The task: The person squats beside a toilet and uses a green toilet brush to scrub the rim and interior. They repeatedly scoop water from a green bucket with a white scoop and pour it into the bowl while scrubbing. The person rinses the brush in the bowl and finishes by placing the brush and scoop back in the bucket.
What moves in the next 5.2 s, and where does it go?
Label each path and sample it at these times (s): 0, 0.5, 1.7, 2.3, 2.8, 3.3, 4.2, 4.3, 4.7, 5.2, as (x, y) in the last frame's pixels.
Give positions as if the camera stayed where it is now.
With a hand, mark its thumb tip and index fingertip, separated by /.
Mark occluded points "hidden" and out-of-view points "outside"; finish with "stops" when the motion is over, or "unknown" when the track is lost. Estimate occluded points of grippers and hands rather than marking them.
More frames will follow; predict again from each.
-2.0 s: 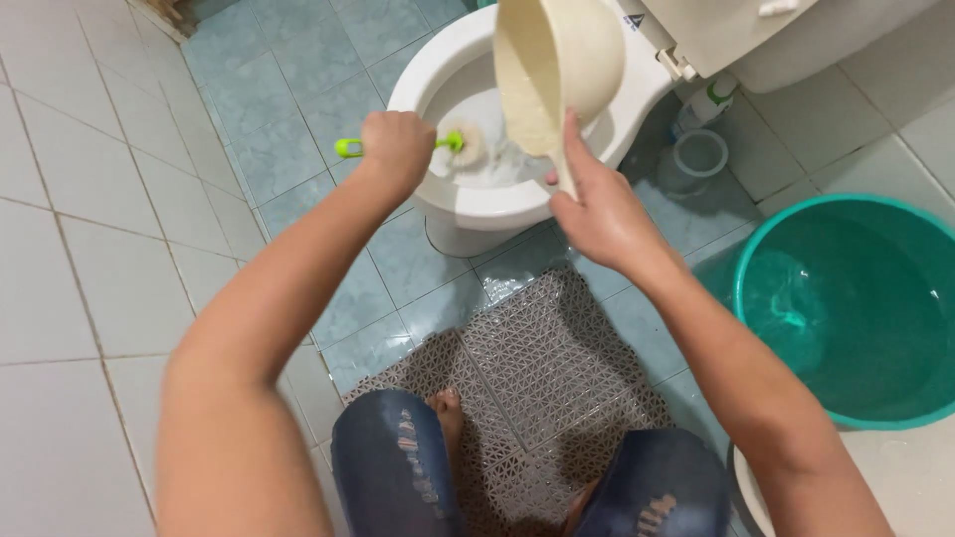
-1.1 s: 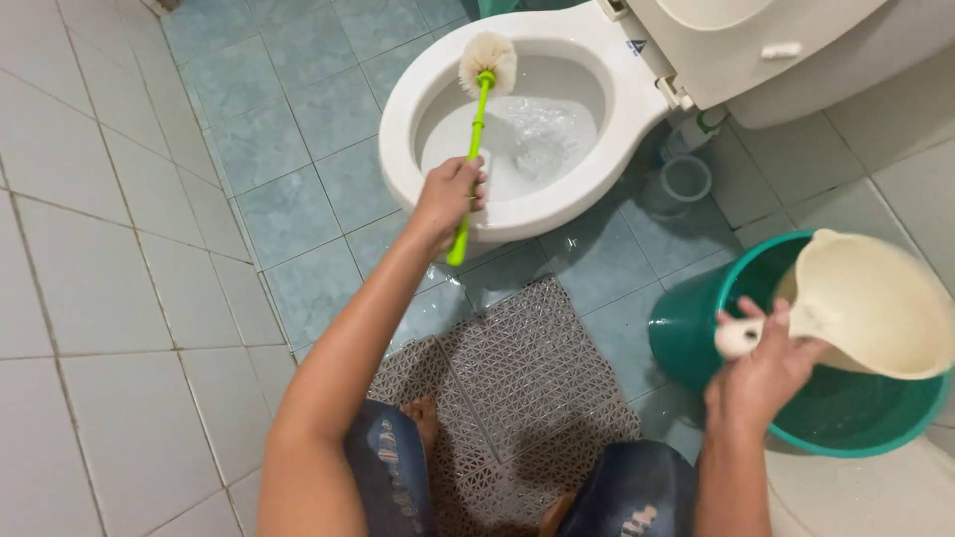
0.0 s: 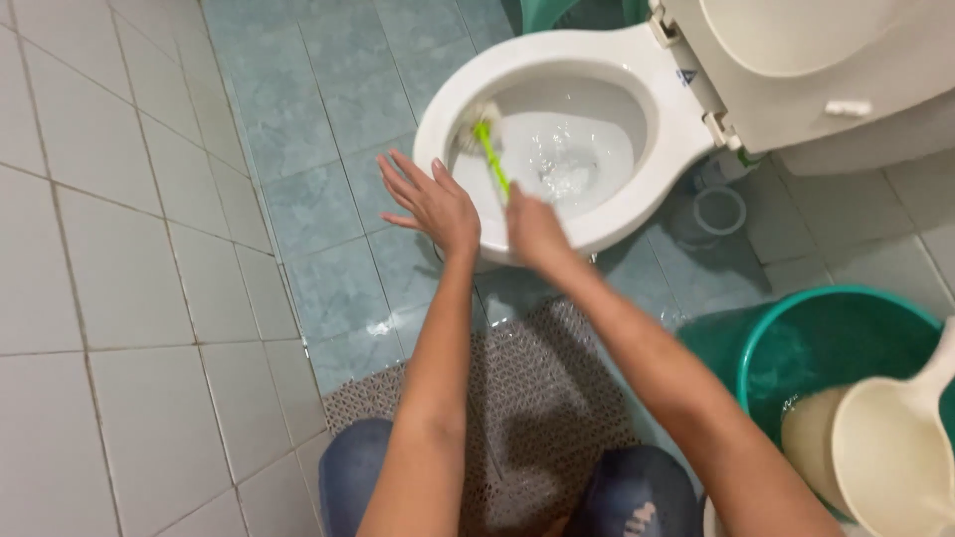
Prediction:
green-handled toilet brush: (497, 169) (530, 145) (611, 134) (641, 148) (514, 203) (503, 168) (505, 162) (548, 152) (549, 154) (530, 154)
left hand: (435, 163)/(395, 153) (445, 182)/(400, 174) (448, 182)/(419, 160) (444, 181)/(421, 161) (438, 174)/(413, 165) (443, 177)/(415, 167) (445, 179)/(417, 166) stops
right hand: (509, 209)/(510, 190) (537, 173)/(539, 161) (598, 172)/(603, 177) (607, 179)/(609, 185) (535, 204)/(531, 202) (526, 206)/(517, 181) (503, 179)/(514, 171) (545, 169)/(542, 163) (540, 172)/(540, 162) (509, 175)/(514, 166)

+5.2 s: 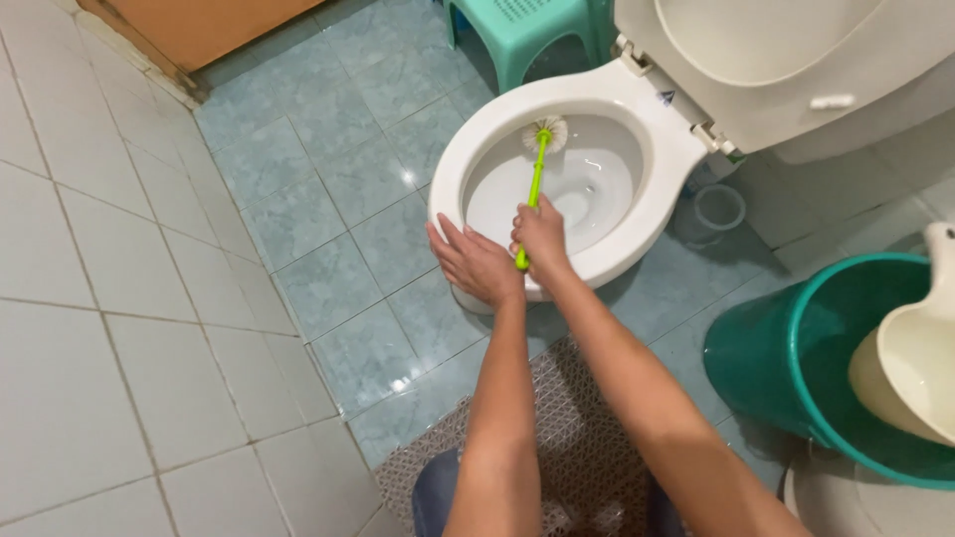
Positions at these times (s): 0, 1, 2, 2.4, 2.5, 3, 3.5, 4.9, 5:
green-handled toilet brush: (536, 183) (535, 181) (527, 239) (560, 245) (570, 220) (588, 97) (561, 197) (569, 213) (561, 211)
right hand: (521, 207)/(522, 198) (520, 207)/(531, 193) (540, 256)/(526, 248) (589, 266)/(559, 235) (597, 243)/(565, 220) (592, 81)/(610, 120) (534, 116)/(558, 163) (490, 227)/(508, 228) (482, 220)/(492, 218)

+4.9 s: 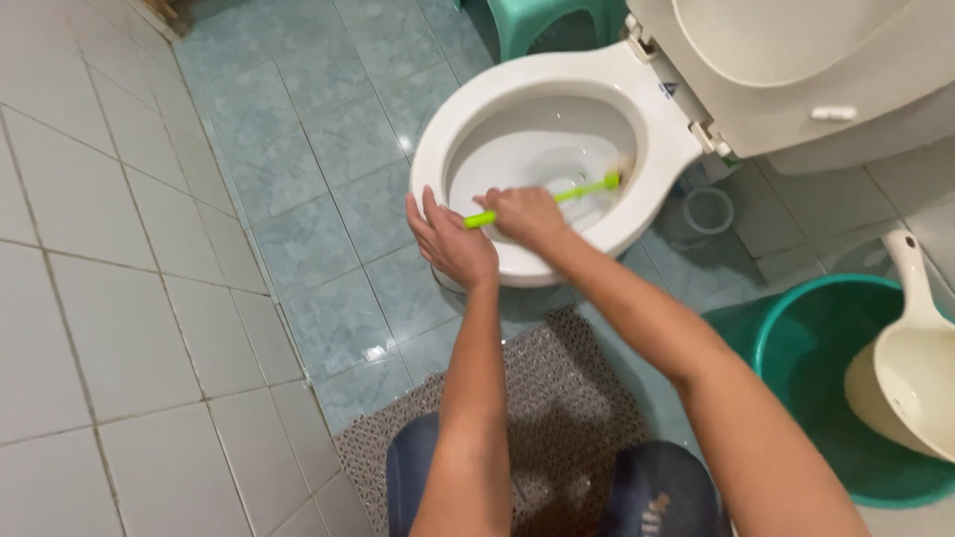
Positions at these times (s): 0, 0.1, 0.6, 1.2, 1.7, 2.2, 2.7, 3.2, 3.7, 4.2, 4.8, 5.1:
green-handled toilet brush: (561, 197) (554, 194) (547, 155) (518, 191) (514, 196) (498, 233) (527, 184) (516, 219) (505, 189) (506, 185) (532, 165) (556, 154)
right hand: (478, 203)/(498, 206) (471, 195)/(482, 194) (597, 40)/(582, 92) (507, 209)/(503, 207) (532, 179)/(509, 189) (519, 235)/(492, 237) (536, 187)/(515, 186) (518, 221)/(505, 223) (505, 195)/(490, 194) (490, 206)/(489, 203) (527, 190)/(526, 190) (543, 180)/(540, 181)

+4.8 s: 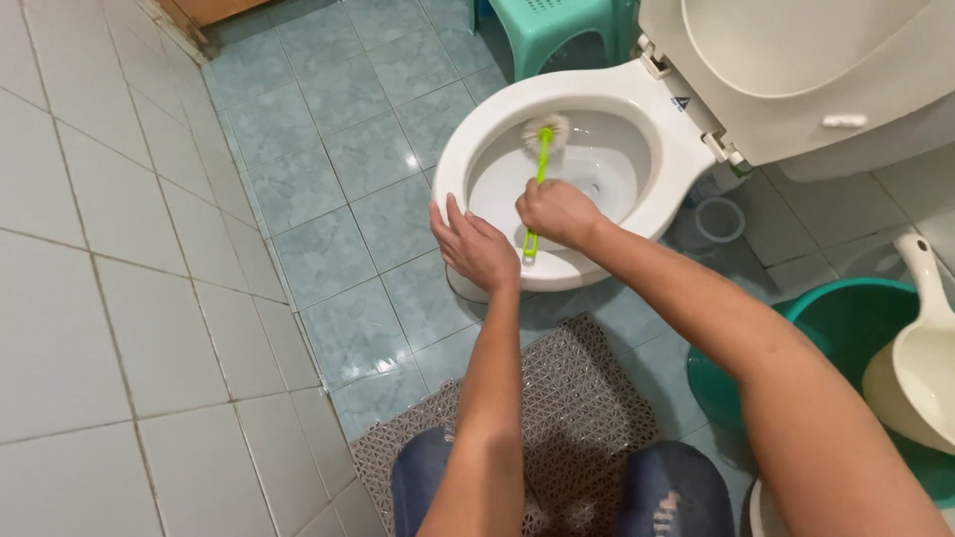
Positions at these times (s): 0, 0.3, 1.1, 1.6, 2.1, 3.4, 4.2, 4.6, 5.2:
green-handled toilet brush: (540, 179) (562, 169) (516, 178) (531, 195) (545, 203) (554, 170) (581, 206) (604, 211) (577, 181)
right hand: (535, 203)/(534, 203) (551, 194)/(548, 195) (504, 165)/(520, 177) (540, 149)/(524, 187) (553, 193)/(543, 204) (586, 161)/(565, 158) (620, 143)/(570, 194) (655, 148)/(627, 195) (544, 143)/(557, 187)

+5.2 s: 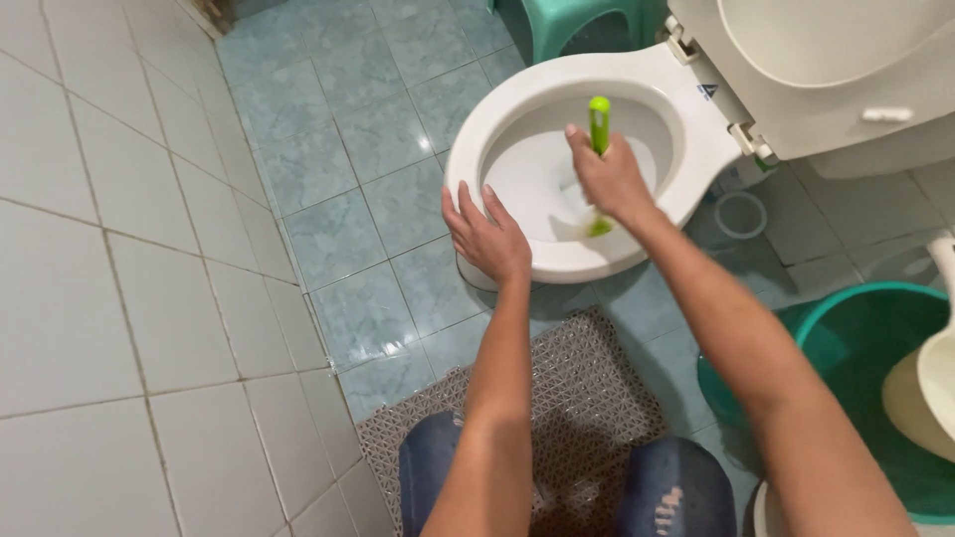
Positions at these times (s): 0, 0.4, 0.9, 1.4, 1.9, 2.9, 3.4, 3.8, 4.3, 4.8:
green-handled toilet brush: (600, 172) (608, 165) (597, 156) (560, 167) (656, 114) (635, 116) (612, 117) (571, 130) (611, 214) (621, 223)
left hand: (487, 190)/(464, 183) (483, 196)/(465, 183) (480, 196)/(462, 184) (474, 198)/(454, 183) (476, 199)/(456, 183) (473, 199)/(453, 184) (479, 199)/(453, 188) (480, 202)/(443, 192) (439, 205)/(431, 188) (508, 238)/(473, 194)
right hand: (568, 131)/(578, 177) (549, 200)/(571, 198) (541, 187)/(561, 181) (537, 153)/(558, 176) (643, 127)/(630, 129) (610, 129)/(606, 121) (598, 129)/(582, 148) (591, 114)/(564, 152) (649, 152)/(606, 212) (617, 182)/(598, 230)

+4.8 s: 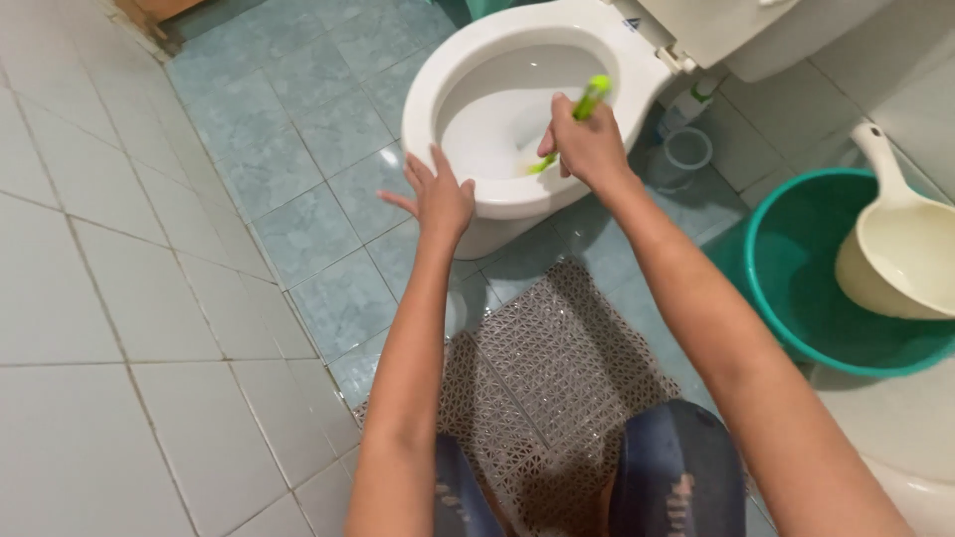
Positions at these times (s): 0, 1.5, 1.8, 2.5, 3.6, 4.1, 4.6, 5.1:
green-handled toilet brush: (564, 139) (782, 212) (813, 180) (501, 130) (475, 156) (464, 132) (515, 100) (518, 111)
white plastic water scoop: (900, 254) (878, 253) (845, 281) (829, 177) (601, 54) (929, 190) (740, 198) (750, 212)
left hand: (469, 185)/(429, 148) (822, 211)/(850, 169) (824, 187)/(867, 137) (519, 117)/(516, 101) (492, 157)/(496, 146) (453, 72)/(471, 110) (532, 54)/(534, 105) (549, 80)/(541, 90)
right hand: (553, 100)/(545, 150) (910, 263)/(862, 217) (852, 313)/(878, 255) (839, 230)/(812, 209) (650, 160)/(605, 95) (835, 276)/(892, 228) (725, 269)/(804, 225) (734, 274)/(762, 277)

